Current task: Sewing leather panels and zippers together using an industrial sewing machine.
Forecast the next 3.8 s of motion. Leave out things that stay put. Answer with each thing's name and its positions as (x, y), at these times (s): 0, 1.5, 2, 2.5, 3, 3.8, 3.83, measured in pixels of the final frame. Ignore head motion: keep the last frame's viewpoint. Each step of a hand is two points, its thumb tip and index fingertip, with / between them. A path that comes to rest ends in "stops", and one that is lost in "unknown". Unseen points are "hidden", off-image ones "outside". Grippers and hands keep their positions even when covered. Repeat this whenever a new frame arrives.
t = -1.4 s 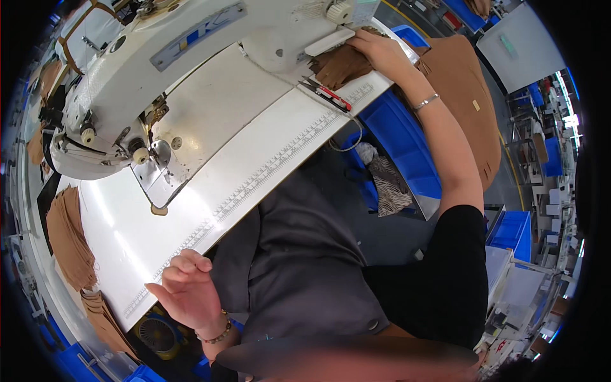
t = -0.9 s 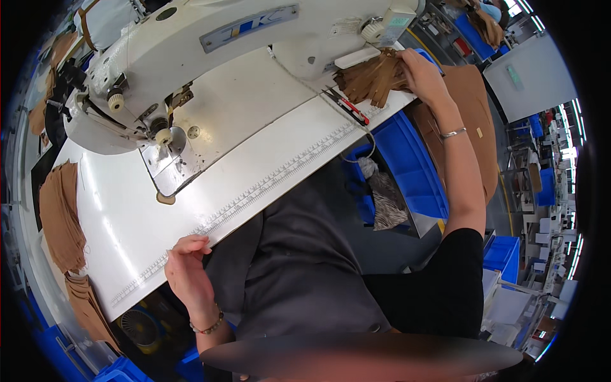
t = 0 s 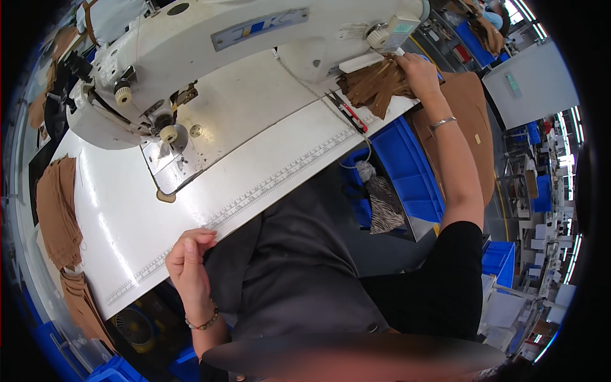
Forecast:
brown zipper with gold teeth: hidden (215, 137) (214, 141) (223, 150) (217, 204) (191, 234) (191, 233)
left hand: (186, 240)/(208, 238) (158, 154)/(154, 152) (174, 148)/(169, 137) (171, 147)/(166, 134) (177, 151)/(163, 143) (132, 167)/(131, 163) (131, 168)/(130, 163)
right hand: (403, 66)/(400, 63) (189, 135)/(193, 137) (190, 126)/(185, 118) (221, 130)/(210, 123) (218, 171)/(188, 165) (189, 204)/(191, 201) (188, 206)/(190, 203)

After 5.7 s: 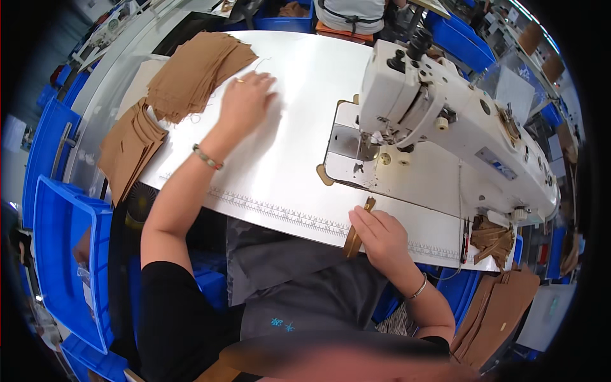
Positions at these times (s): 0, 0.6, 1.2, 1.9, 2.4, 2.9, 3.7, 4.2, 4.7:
brown zipper with gold teeth: (358, 229) (355, 236) (369, 238) (377, 222) (376, 221) (378, 225) (377, 228) (382, 226) (384, 220)
small brown fabric rectangle: (191, 74) (195, 69) (335, 219) (353, 211) (351, 211) (354, 212) (356, 212) (357, 207) (361, 201)
left hand: (264, 91)/(265, 79) (184, 76)/(186, 70) (305, 205)/(301, 191) (332, 187)/(353, 168) (333, 183)/(352, 163) (336, 187)/(347, 169) (344, 195)/(355, 165) (350, 197)/(356, 157) (347, 191)/(354, 159)
right hand: (361, 231)/(353, 212) (362, 227)/(358, 213) (379, 215)/(364, 196) (363, 192)/(368, 176) (365, 188)/(365, 173) (368, 182)/(361, 167) (370, 191)/(362, 175) (376, 181)/(367, 164) (375, 173)/(365, 155)

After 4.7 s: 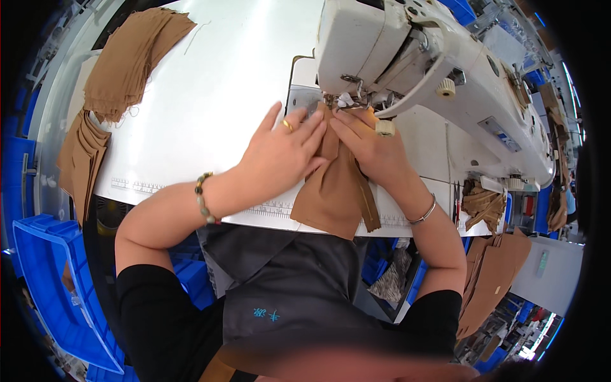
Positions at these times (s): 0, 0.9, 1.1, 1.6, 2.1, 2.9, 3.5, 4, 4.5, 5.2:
brown zipper with gold teeth: (364, 193) (322, 254) (336, 261) (335, 179) (334, 173) stops
left hand: (316, 162)/(321, 124) (321, 166)/(327, 133) (322, 160)/(324, 117) (319, 183)/(326, 124) (314, 185)/(315, 126) (307, 183)/(318, 128) (305, 181)/(320, 125) (304, 182)/(317, 129) (303, 180)/(319, 127) (305, 176)/(324, 127)
right hand: (348, 138)/(334, 118) (321, 246)/(314, 222) (324, 245)/(318, 221) (343, 179)/(338, 163) (340, 159)/(332, 141) (337, 152)/(340, 137) (342, 148)/(337, 109) (332, 153)/(330, 120) (334, 166)/(330, 132) (336, 171)/(331, 131)

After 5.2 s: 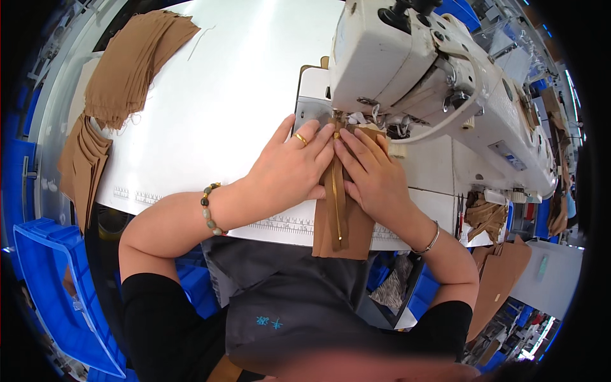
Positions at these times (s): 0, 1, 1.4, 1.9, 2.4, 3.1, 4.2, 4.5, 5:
small brown fabric rectangle: (347, 193) (351, 190) (350, 189) (355, 182) (354, 180) (351, 186) stops
left hand: (310, 189)/(331, 140) (316, 184)/(333, 138) (317, 184)/(333, 137) (315, 190)/(337, 164) (307, 221)/(324, 200) (301, 230)/(321, 202) (231, 204)/(221, 181) (96, 169)/(90, 168) (58, 169)/(59, 170)
right hand: (342, 183)/(338, 143) (345, 178)/(342, 136) (349, 177)/(343, 138) (326, 251)/(327, 231) (316, 246)/(320, 236) (336, 205)/(348, 187) (329, 186)/(335, 138) stops

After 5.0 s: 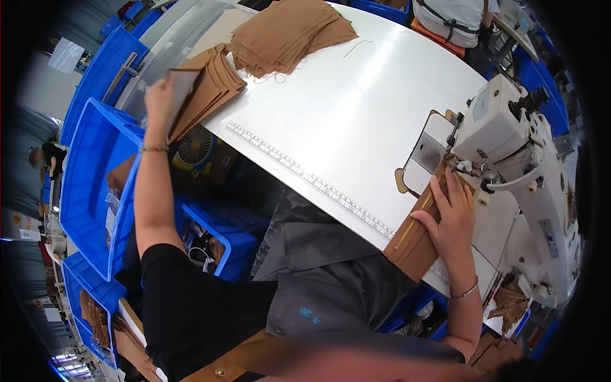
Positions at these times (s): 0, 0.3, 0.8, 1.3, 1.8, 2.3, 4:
brown zipper with gold teeth: (418, 210) (418, 212) (418, 206) (412, 210) (403, 232) (402, 234) (415, 213)
small brown fabric rectangle: (428, 224) (427, 224) (427, 226) (423, 225) (422, 270) (420, 271) hidden
large brown panel with zipper slot: (181, 97) (141, 44) (378, 171) (404, 192) (429, 228) (403, 222) (401, 190)
left hand: (172, 78)/(171, 80) (120, 43)/(122, 40) (386, 137)/(385, 122) (395, 130)/(384, 117) (424, 206)/(453, 176) (412, 195)/(432, 173) (430, 151)/(438, 132)

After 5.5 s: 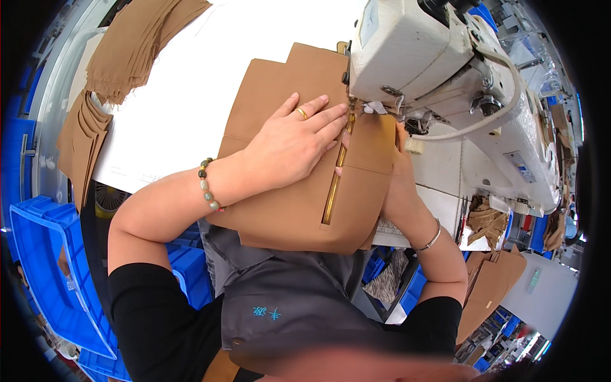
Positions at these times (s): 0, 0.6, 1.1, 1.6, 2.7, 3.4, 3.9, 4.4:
small brown fabric rectangle: (369, 239) (369, 240) (371, 239) (373, 222) (381, 206) (382, 206) (378, 219) (378, 221)
left hand: (329, 141)/(343, 115) (324, 138)/(340, 120) (324, 136)/(340, 119) (334, 148)/(342, 120) (337, 151)/(344, 121) (339, 156)/(344, 121) (337, 150)/(343, 117) (334, 166)/(340, 122)
right hand: (342, 172)/(343, 138) (341, 173)/(345, 138) (365, 168)/(361, 151) (350, 155)/(360, 126) (566, 202)/(562, 198) (544, 208)/(543, 198) (362, 164)/(379, 144) (340, 172)/(356, 131)

